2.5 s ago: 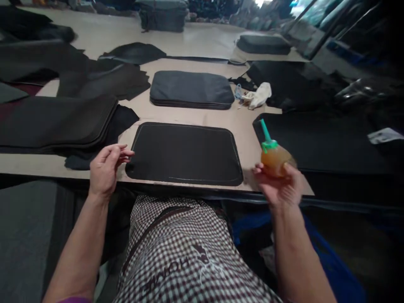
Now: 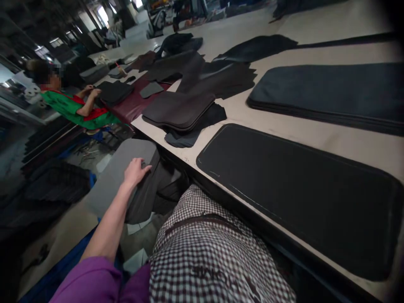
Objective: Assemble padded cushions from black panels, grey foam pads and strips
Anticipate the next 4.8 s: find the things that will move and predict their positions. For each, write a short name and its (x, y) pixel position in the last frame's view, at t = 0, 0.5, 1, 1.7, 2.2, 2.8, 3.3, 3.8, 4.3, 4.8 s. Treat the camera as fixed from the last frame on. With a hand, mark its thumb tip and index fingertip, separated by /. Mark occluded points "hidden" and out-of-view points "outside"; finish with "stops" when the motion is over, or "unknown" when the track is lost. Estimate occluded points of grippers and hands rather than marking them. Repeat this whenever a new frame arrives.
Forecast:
grey foam pad: (120, 175) (121, 178) (110, 156) (184, 157) (189, 157) (240, 151) (264, 164) (262, 166) (281, 179) (277, 179)
left hand: (149, 166)/(144, 162) (147, 168)/(146, 168) (104, 145)/(107, 144) (165, 162)/(169, 158) (154, 178)/(157, 182) (194, 145)/(188, 130) (215, 148)/(211, 131) (216, 151)/(212, 135) (217, 149)/(217, 139) (215, 150)/(216, 140)

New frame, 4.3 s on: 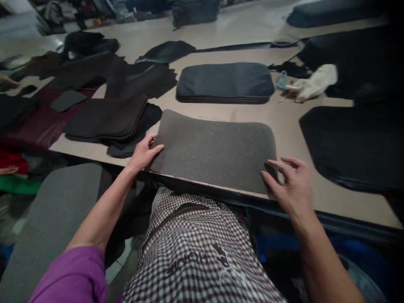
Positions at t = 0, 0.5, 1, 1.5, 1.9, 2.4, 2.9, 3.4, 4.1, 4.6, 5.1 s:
grey foam pad: (215, 153) (211, 155) (210, 152) (210, 154) (211, 153) (210, 153) (212, 152) (210, 154) (206, 152) stops
left hand: (163, 147)/(160, 137) (162, 148)/(160, 139) (162, 149)/(159, 139) (162, 149)/(159, 138) (161, 149)/(166, 144) (236, 159)/(235, 139) (181, 137)/(174, 125) (187, 157)/(182, 140) (197, 160)/(195, 143) (196, 160)/(194, 144) (194, 159)/(192, 143)
right hand: (264, 172)/(267, 162) (260, 175)/(256, 171) (260, 176)/(258, 171) (261, 175)/(259, 171) (266, 174)/(257, 166) (233, 155)/(238, 140) (231, 156)/(236, 142) (231, 156)/(236, 143) (398, 204)/outside (338, 173)/(326, 160) (219, 136)/(231, 125)

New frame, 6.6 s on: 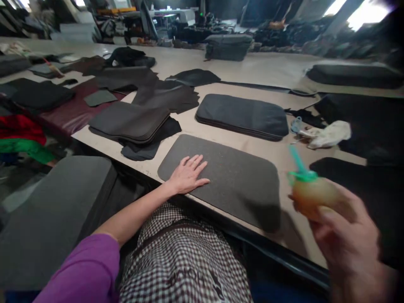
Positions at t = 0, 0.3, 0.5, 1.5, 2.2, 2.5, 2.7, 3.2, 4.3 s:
glue bottle with green nozzle: (286, 199) (210, 159) (193, 158) (196, 139) (231, 141) (280, 158) (317, 174) (339, 216) (211, 190)
left hand: (209, 181)/(207, 163) (209, 181)/(206, 164) (208, 180)/(206, 165) (208, 178)/(206, 162) (209, 178)/(206, 161) (208, 178)/(206, 161) (207, 178)/(206, 162) (206, 178)/(205, 161) (182, 167)/(182, 162)

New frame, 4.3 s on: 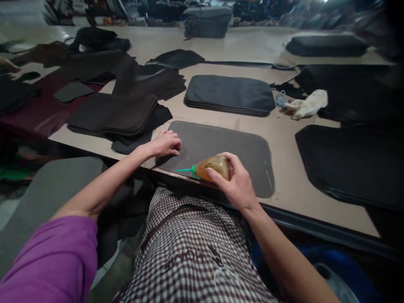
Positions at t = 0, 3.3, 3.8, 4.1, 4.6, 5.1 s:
glue bottle with green nozzle: (213, 169) hidden hidden outside stops
left hand: (179, 154)/(178, 150) (95, 184)/(97, 187) (128, 147)/(129, 144) (162, 143)/(171, 131) (164, 123)/(166, 121) (168, 112)/(173, 113)

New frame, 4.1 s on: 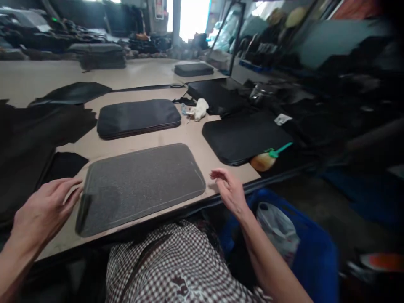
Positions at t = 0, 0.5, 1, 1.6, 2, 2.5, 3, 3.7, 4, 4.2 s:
black fabric strip: hidden hidden hidden hidden hidden hidden (47, 171) (161, 198) (187, 201) (186, 206)
black fabric strip: hidden hidden hidden hidden hidden hidden (47, 171) (164, 208) (186, 210) (191, 216)
left hand: (77, 203)/(86, 182) (73, 176)/(77, 171) (79, 157)/(87, 155) (68, 149)/(71, 155) (73, 171)/(69, 169) (68, 168)/(70, 170) (48, 157)/(51, 158) (162, 206)/(165, 201) (167, 192)/(172, 193) (174, 187)/(171, 191)
right hand: (219, 177)/(213, 172) (218, 166)/(216, 163) (208, 176)/(207, 173) (197, 181)/(196, 177) (195, 184)/(193, 180) (192, 184)/(190, 180) (194, 185)/(193, 181) (163, 195)/(157, 193) (184, 192)/(181, 191) (180, 192)/(179, 197)

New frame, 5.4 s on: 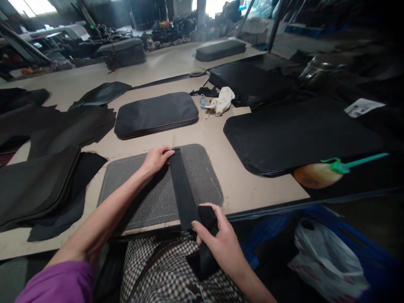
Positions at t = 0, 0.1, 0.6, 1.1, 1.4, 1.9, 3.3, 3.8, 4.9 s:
black fabric strip: (184, 189) (183, 185) (183, 181) (183, 181) stops
black fabric strip: (206, 242) (205, 231) (201, 225) (200, 226) (197, 230) (200, 253) (124, 199) (121, 199) (127, 192)
left hand: (175, 152)/(172, 157) (174, 149)/(173, 153) (175, 148)/(173, 150) (177, 150)/(176, 152) (179, 158)/(176, 156) (182, 165)/(178, 157) (123, 162)/(124, 164) (122, 161)/(121, 165) (130, 160)/(134, 160)
right hand: (196, 219)/(200, 209) (195, 212)/(198, 203) (194, 205)/(196, 195) (192, 207)/(196, 199) (192, 209)/(194, 200) (187, 217)/(193, 211) (122, 220)/(124, 216) (118, 224)/(120, 222) (121, 216)/(125, 215)

